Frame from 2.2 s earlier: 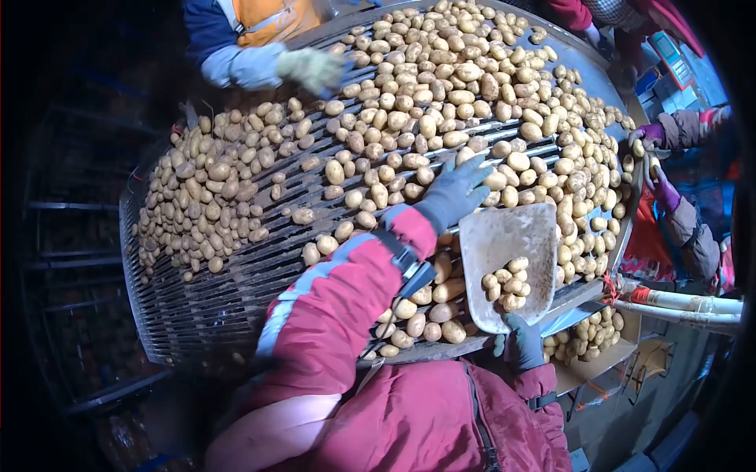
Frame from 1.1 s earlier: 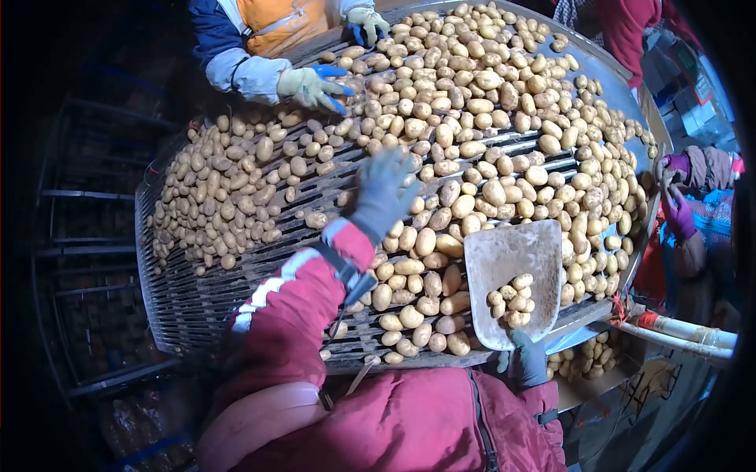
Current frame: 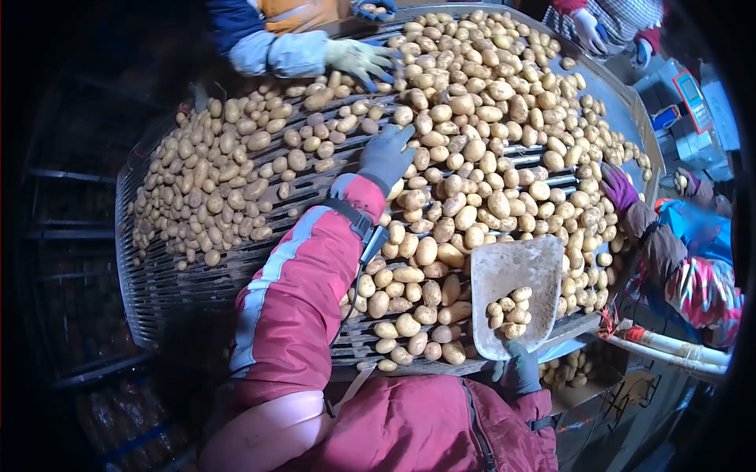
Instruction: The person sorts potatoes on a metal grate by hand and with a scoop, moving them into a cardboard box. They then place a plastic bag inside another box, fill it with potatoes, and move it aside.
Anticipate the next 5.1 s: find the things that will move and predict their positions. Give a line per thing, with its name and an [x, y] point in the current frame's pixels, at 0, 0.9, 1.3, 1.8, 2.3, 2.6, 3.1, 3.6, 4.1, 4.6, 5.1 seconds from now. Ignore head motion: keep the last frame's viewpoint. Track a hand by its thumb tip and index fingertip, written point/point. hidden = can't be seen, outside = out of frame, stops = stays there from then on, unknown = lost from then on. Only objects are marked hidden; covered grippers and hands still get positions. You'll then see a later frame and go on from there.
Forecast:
white plastic scoop: [515, 294] [513, 292] [509, 290] [513, 292] [511, 291] [508, 290] [508, 291] [508, 291] [511, 290] [533, 312] [552, 429]
small pale potato: hidden hidden [473, 218] [494, 264] hidden hidden hidden hidden hidden hidden hidden
handful of potatoes: hidden hidden hidden hidden hidden hidden hidden [449, 135] [455, 165] [516, 283] [574, 405]
left hand: [405, 149]/[404, 137] [414, 150]/[418, 142] [477, 234]/[482, 212] [497, 281]/[503, 260] [452, 177]/[463, 162] [456, 173]/[468, 168] [444, 145]/[449, 132] [453, 149]/[443, 140] [468, 165]/[465, 162] [521, 284]/[528, 266] [577, 413]/[578, 399]
right hand: [510, 342]/[505, 343] [508, 343]/[504, 342] [510, 341]/[503, 341] [512, 340]/[504, 340] [510, 345]/[505, 340] [509, 346]/[505, 340] [510, 344]/[504, 344] [509, 344]/[506, 342] [511, 344]/[507, 340] [517, 354]/[505, 358] [520, 450]/[511, 445]

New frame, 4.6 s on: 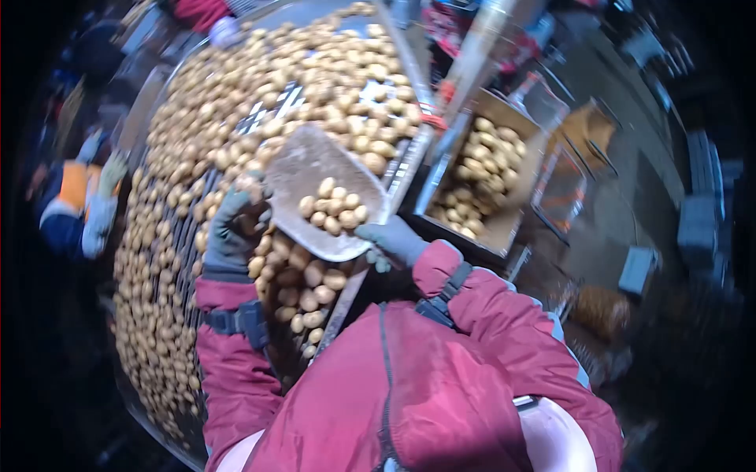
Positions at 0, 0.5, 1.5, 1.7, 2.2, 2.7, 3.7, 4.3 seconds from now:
white plastic scoop: [325, 192] [527, 237] [457, 236] [361, 266] [283, 282] [279, 267] [262, 274] [258, 277]
handful of potatoes: [252, 198] [466, 199] hidden hidden hidden hidden hidden hidden
left hand: [242, 197]/[256, 180] [473, 201]/[473, 190] [443, 260]/[447, 239] [361, 278]/[356, 265] [207, 340]/[189, 334] [160, 339]/[157, 345] [204, 331]/[190, 325] [220, 340]/[214, 333]
right hand: [359, 229]/[362, 241] [525, 284]/[513, 289] [478, 288]/[470, 298] [407, 305]/[406, 312] [321, 317]/[323, 319] [316, 308]/[322, 314] [297, 304]/[303, 312] [290, 304]/[297, 309]

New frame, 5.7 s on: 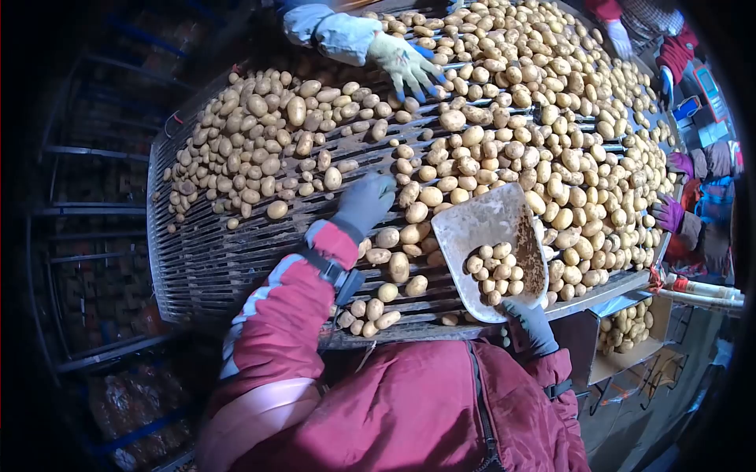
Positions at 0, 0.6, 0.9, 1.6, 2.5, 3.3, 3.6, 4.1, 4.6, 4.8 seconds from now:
white plastic scoop: [490, 250] [489, 249] [490, 250] [490, 250] [492, 244] [464, 238] [470, 239] [462, 238] [445, 246] [446, 247]
left hand: [392, 199]/[395, 190] [426, 187]/[429, 178] [419, 164]/[424, 158] [401, 149]/[399, 144] [386, 193]/[382, 170] [365, 181]/[365, 165] [329, 219]/[319, 198] [315, 179]/[311, 170] [314, 179]/[317, 174] [328, 175]/[330, 165]
right hand: [506, 308]/[502, 300] [507, 302]/[502, 296] [506, 304]/[502, 291] [503, 302]/[501, 306] [503, 297]/[500, 295] [480, 293]/[476, 289] [473, 297]/[472, 287] [468, 294]/[466, 294] [455, 296]/[451, 288] [451, 299]/[446, 291]

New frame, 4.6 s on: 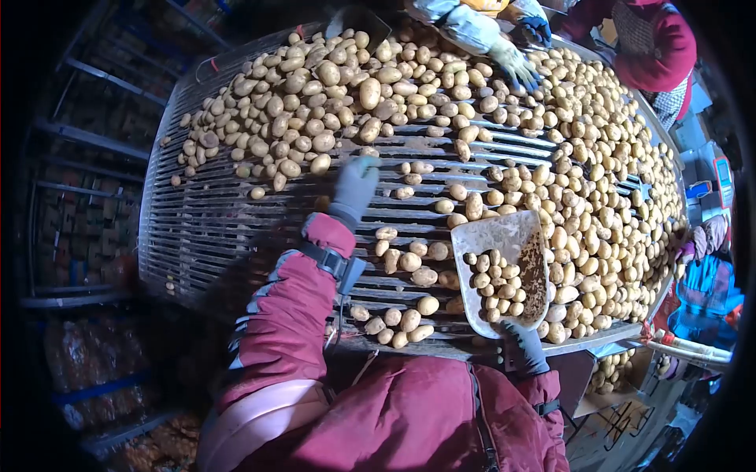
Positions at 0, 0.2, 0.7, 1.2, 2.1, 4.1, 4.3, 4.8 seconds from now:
large oblong potato: [370, 93] [370, 93] [370, 93] [370, 93] [370, 93] [370, 93] [381, 107] [424, 181]
left hand: [378, 170]/[381, 166] [392, 170]/[395, 161] [366, 166]/[364, 160] [454, 211]/[457, 193] [428, 128]/[428, 113] [424, 113]/[422, 101] [389, 118]/[386, 102] [387, 109]/[383, 97]

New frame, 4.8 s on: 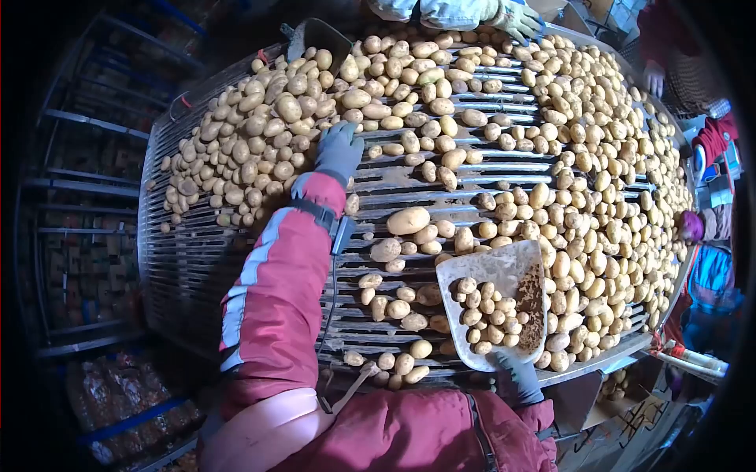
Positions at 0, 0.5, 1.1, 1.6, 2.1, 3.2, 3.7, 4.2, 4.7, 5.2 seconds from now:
white plastic scoop: [491, 302] [494, 303] [495, 300] [495, 299] [499, 301] [506, 298] [510, 300] [519, 297] [510, 301] [515, 302]
left hand: [360, 138]/[354, 123] [355, 130]/[356, 124] [374, 146]/[372, 133] [382, 142]/[377, 135] [485, 277]/[476, 270] [240, 201]/[229, 195] [269, 158]/[256, 148] [308, 255]/[308, 228] [288, 131]/[269, 126] [344, 201]/[351, 179]
right hand: [492, 361]/[491, 356] [494, 353]/[488, 351] [494, 357]/[493, 353] [496, 357]/[492, 355] [495, 353]/[489, 354] [504, 349]/[498, 354] stops

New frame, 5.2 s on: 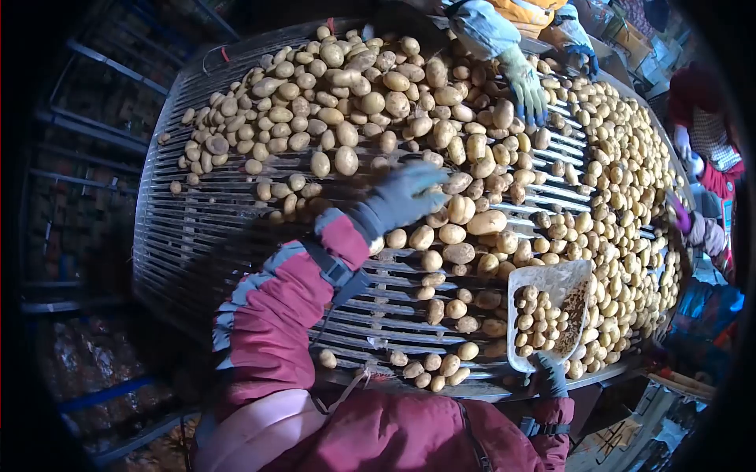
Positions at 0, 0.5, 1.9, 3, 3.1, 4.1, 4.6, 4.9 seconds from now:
left hand: [439, 196]/[444, 175] [431, 179]/[429, 159] [419, 152]/[418, 147] [427, 142]/[430, 126] [449, 151]/[454, 129] [430, 309]/[429, 277] [318, 219]/[308, 206] [368, 236]/[364, 223]

